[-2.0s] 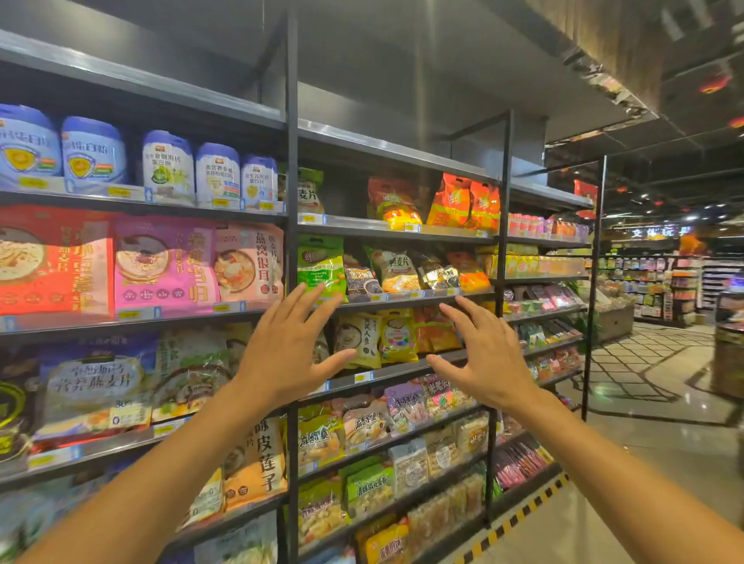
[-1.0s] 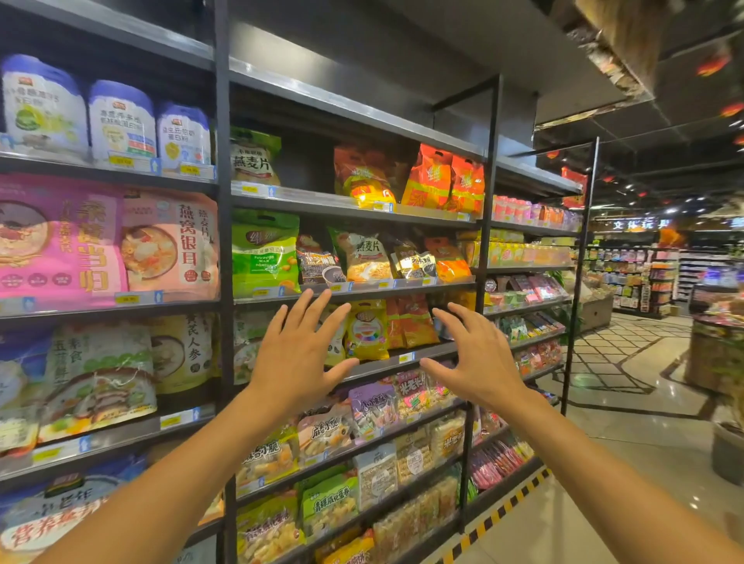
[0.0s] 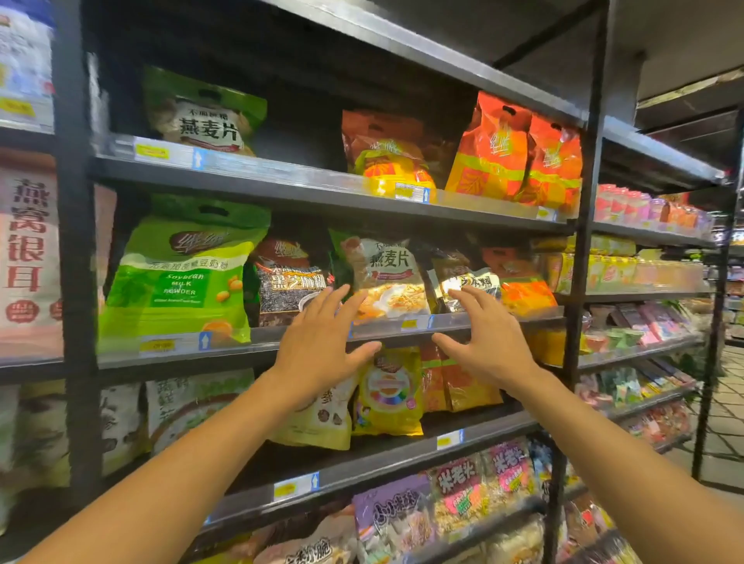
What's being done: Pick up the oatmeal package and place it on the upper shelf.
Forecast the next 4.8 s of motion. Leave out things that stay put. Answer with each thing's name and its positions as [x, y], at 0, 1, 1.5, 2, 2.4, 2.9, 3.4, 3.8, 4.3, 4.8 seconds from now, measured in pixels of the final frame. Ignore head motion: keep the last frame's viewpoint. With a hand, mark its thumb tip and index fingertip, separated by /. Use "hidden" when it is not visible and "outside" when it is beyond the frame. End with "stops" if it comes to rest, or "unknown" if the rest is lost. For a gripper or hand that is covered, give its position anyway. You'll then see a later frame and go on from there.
green-edged oatmeal bag: [385, 277] [393, 278] [391, 279] [396, 275] [406, 275] [413, 277] [387, 284] [337, 238] [278, 148] [240, 98]
left hand: [379, 340]/[363, 286] [396, 304]/[364, 311] [400, 309]/[382, 305] [406, 279]/[371, 280] [410, 274]/[386, 287] [414, 278]/[386, 287] [376, 289]/[358, 286] [311, 251]/[304, 242] [251, 149]/[228, 143] [212, 85]/[195, 91]
right hand: [433, 332]/[449, 289] [434, 288]/[438, 267] [411, 292]/[419, 280] [414, 272]/[419, 264] [422, 266]/[427, 257] [432, 271]/[441, 261] [412, 282]/[426, 271] [369, 244]/[389, 213] [303, 153]/[331, 123] [260, 93]/[282, 83]

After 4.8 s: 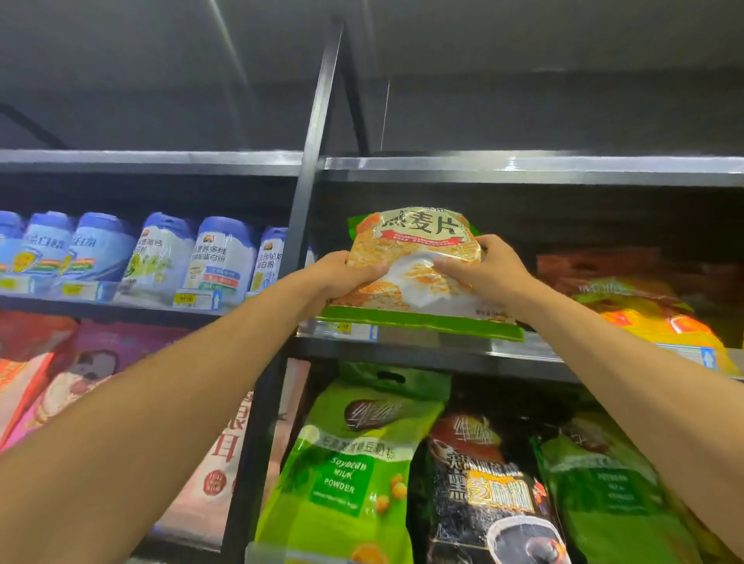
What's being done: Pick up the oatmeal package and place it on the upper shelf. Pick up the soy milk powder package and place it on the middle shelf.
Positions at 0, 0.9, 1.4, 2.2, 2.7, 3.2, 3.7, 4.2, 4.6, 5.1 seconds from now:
green-edged oatmeal bag: [416, 270] [403, 286] [404, 291] stops
green soy milk powder bag: [352, 465] [352, 465] [352, 465] [352, 465] [352, 465] [352, 465] [356, 458] [358, 447] [373, 433] [392, 457]
left hand: [389, 265]/[376, 271] [385, 315]/[366, 311] [382, 316]/[364, 309] [389, 291]/[370, 248] [371, 344]/[350, 278] [332, 457]/[313, 388] [311, 491]/[299, 438] [313, 461]/[287, 431] [316, 425]/[313, 449] [360, 444]/[369, 458]
right hand: [435, 262]/[461, 246] [413, 312]/[427, 299] [411, 312]/[424, 299] [431, 297]/[447, 242] [445, 319]/[469, 254] [404, 470]/[445, 437] [379, 499]/[393, 518] [409, 436]/[402, 466] [437, 413]/[429, 432] [461, 434]/[452, 455]

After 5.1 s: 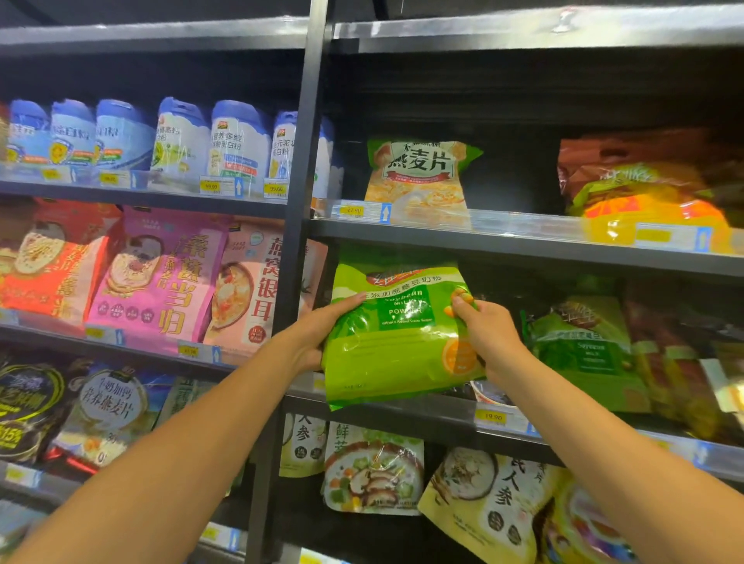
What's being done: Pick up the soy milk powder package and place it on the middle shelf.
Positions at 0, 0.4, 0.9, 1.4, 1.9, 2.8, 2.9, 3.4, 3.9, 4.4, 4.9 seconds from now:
green soy milk powder bag: [398, 321] [404, 344] [427, 418] [523, 491] [691, 540] [678, 404] [667, 387] [641, 350] [626, 350] [625, 361] [628, 359]
left hand: [369, 304]/[376, 316] [369, 342]/[372, 338] [379, 424]/[377, 395] [484, 520]/[467, 476] outside/[629, 514] [665, 391]/[655, 392] [646, 373]/[639, 377] [615, 338]/[613, 346] [606, 333]/[603, 339] [612, 354]/[589, 363] [626, 415]/[576, 376]
right hand: [455, 298]/[445, 314] [470, 350]/[456, 371] [479, 477]/[487, 461] outside/[660, 563] outside outside outside [709, 379]/[733, 339] [677, 376]/[698, 351] [671, 405]/[695, 376] [675, 427]/[693, 378]

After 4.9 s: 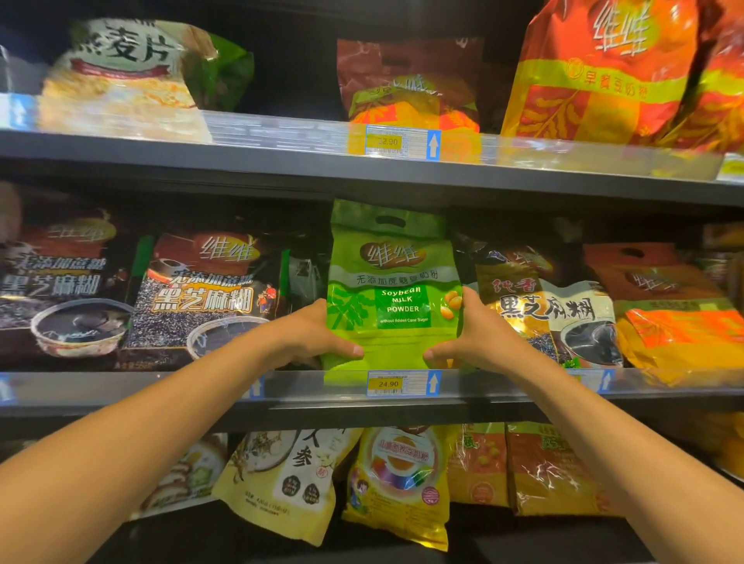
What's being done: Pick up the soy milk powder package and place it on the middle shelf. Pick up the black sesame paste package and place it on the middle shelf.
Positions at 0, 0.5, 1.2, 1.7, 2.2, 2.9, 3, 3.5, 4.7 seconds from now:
left hand: [368, 356]/[347, 318] [358, 353]/[340, 321] [354, 356]/[368, 331] [351, 350]/[397, 342] [364, 344]/[405, 336] [346, 325]/[374, 297] [336, 327]/[358, 293] [232, 359]/[236, 296] [163, 329]/[157, 303]
right hand: [423, 358]/[449, 304] [429, 352]/[443, 307] [431, 350]/[422, 318] [437, 349]/[405, 332] [433, 337]/[408, 323] [434, 341]/[428, 321] [436, 340]/[430, 320] [377, 360]/[373, 323] [220, 309]/[255, 301]

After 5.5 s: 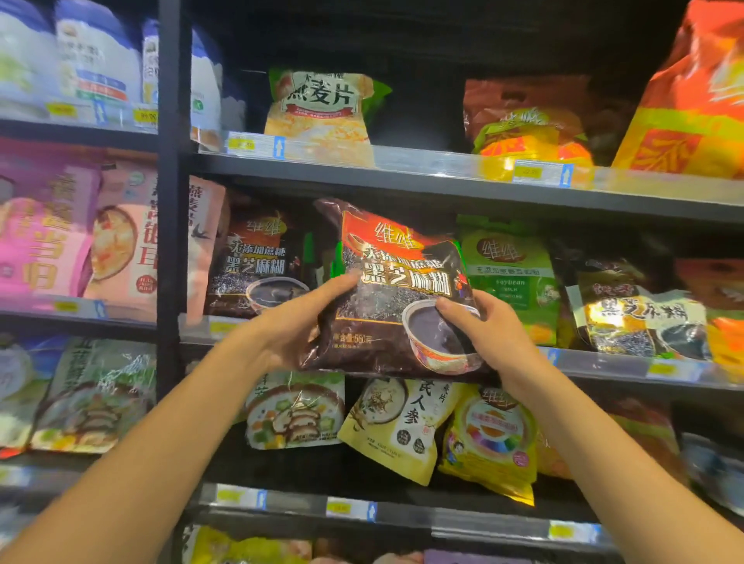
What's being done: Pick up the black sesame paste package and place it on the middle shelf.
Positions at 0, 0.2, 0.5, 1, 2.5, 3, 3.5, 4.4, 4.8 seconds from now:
black and red sesame paste bag: [395, 293] [413, 334] [428, 399] [374, 358] [268, 270] stops
left hand: [368, 285]/[369, 310] [389, 362]/[389, 362] [395, 449]/[394, 431] [339, 388]/[331, 382] [156, 266]/[164, 257] unknown
right hand: [440, 306]/[442, 303] [462, 383]/[467, 363] [485, 473]/[486, 441] [413, 418]/[411, 384] [261, 308]/[283, 290] [270, 305]/[277, 287] [262, 306]/[284, 289] [259, 302]/[301, 291] [287, 293]/[326, 269]

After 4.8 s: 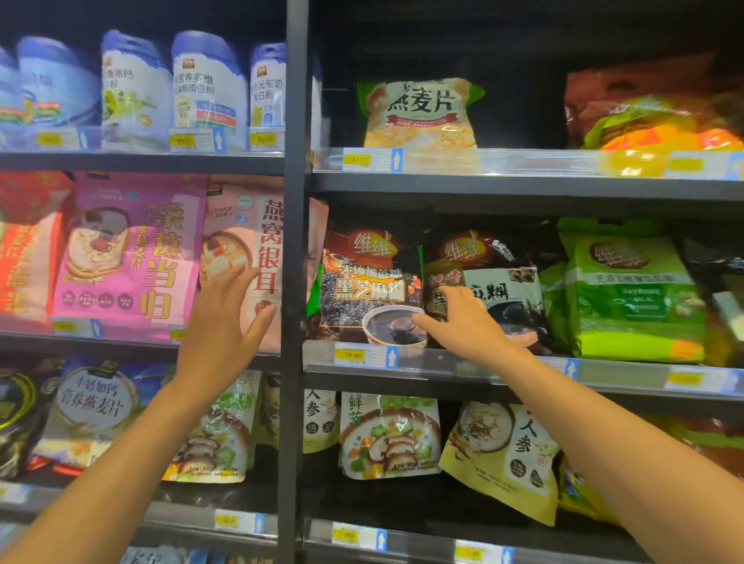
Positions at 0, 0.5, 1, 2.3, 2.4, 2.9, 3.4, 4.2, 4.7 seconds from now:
brown, white and gold sesame paste bag: [732, 314] [732, 314] [732, 314] [734, 317] [734, 310] outside outside outside outside
left hand: [275, 310]/[261, 275] [515, 363]/[498, 303] outside outside outside outside outside outside outside
right hand: [414, 316]/[443, 288] [632, 370]/[643, 317] outside outside outside outside outside outside outside

